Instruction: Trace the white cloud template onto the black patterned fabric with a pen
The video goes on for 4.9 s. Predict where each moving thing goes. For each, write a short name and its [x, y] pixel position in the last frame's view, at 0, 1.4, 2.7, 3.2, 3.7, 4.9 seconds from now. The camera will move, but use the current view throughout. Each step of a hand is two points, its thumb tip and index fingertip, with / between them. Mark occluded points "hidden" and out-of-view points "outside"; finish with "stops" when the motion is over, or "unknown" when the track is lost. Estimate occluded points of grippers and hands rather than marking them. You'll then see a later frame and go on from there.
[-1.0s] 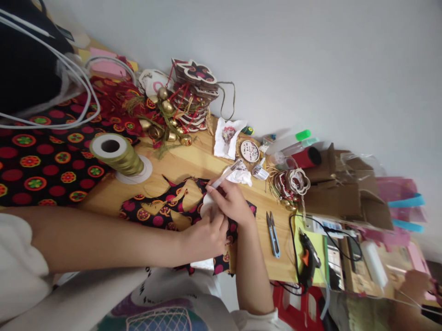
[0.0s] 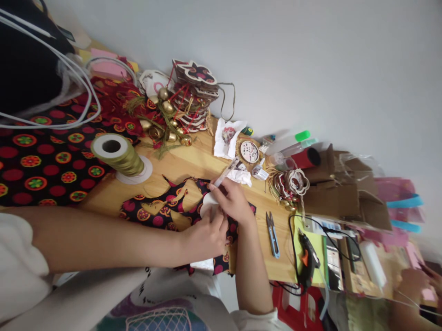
clear white pen: [222, 177] [214, 183] [227, 175] [227, 174] [222, 176] [207, 185]
right hand: [210, 185]/[209, 190] [201, 192]/[202, 197] [213, 183]/[212, 189] [212, 183]/[213, 190] [209, 185]/[208, 189] [197, 196]/[204, 205]

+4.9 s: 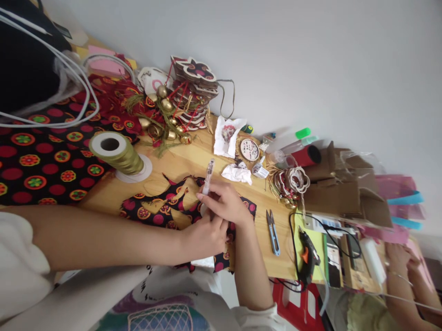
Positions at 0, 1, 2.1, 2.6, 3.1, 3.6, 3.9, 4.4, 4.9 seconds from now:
clear white pen: [207, 183] [232, 193] [276, 249] [205, 231] [203, 230] [200, 229] [201, 232] stops
white cloud-shaped template: [205, 210] [210, 199] [214, 210] [213, 200] stops
left hand: [227, 234]/[223, 222] [226, 237]/[220, 217] [225, 203]/[227, 209] [222, 194]/[224, 207] stops
right hand: [197, 194]/[205, 203] [222, 182]/[215, 176] [243, 220]/[237, 211] [203, 212]/[201, 209] [203, 208]/[202, 206] [204, 206]/[203, 208] [204, 209]/[202, 211] stops

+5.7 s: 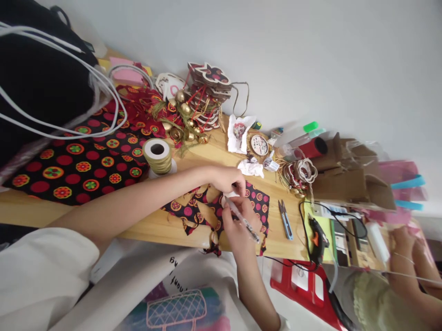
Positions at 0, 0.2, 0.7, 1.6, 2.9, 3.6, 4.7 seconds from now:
clear white pen: [242, 220] [243, 217] [238, 211] [226, 214] [227, 211] [234, 221] [227, 217]

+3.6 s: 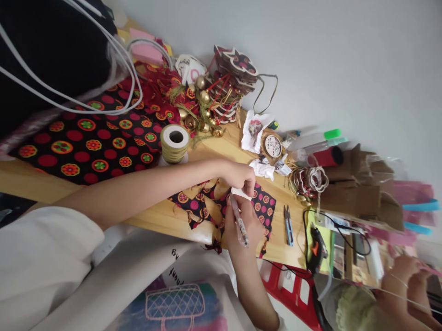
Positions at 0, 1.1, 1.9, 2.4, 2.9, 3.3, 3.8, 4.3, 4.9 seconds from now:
clear white pen: [240, 222] [233, 216] [233, 219] [233, 220] [236, 223] [254, 209] [261, 197] [257, 196] [255, 199]
white cloud-shaped template: [240, 193] [240, 193] [241, 193] [241, 194] [240, 195] [234, 198] stops
left hand: [235, 186]/[249, 201] [234, 186]/[249, 201] [234, 186]/[249, 201] [234, 186]/[249, 201] [235, 187]/[249, 201] [233, 186]/[243, 201] [234, 187]/[239, 197] stops

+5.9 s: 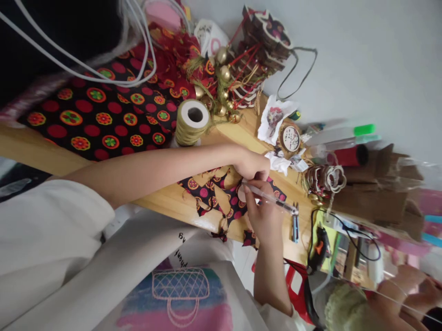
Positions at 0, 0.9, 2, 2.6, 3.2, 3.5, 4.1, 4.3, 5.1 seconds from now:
clear white pen: [270, 198] [325, 232] [310, 226] [329, 215] [272, 176] [267, 172] [260, 167] stops
right hand: [247, 188]/[247, 186] [316, 219]/[309, 217] [298, 211]/[294, 211] [304, 200]/[302, 200] [250, 183]/[250, 186] [249, 182]/[249, 186] [246, 181]/[243, 184] stops

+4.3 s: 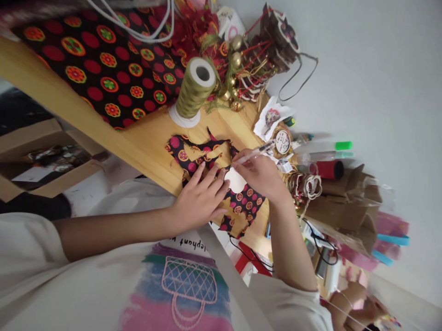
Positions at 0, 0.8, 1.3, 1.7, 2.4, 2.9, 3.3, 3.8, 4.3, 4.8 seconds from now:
clear white pen: [252, 154] [252, 156] [250, 157] [250, 156] [253, 156] [251, 156] [247, 157] [253, 155] [272, 190] [290, 216]
left hand: [225, 208]/[228, 182] [224, 205]/[228, 181] [223, 203]/[228, 181] [223, 202]/[228, 182] [223, 202]/[229, 182] [223, 202]/[229, 182] [223, 203]/[228, 182] [223, 203]/[227, 181] [227, 193]/[224, 184] [236, 171]/[234, 180]
right hand: [234, 164]/[232, 164] [234, 165]/[231, 166] [233, 166]/[231, 167] [234, 166]/[231, 167] [236, 164]/[233, 165] [234, 166]/[232, 167] [233, 168]/[232, 169] [237, 162]/[235, 163] [259, 176]/[257, 172] [279, 195]/[276, 193]

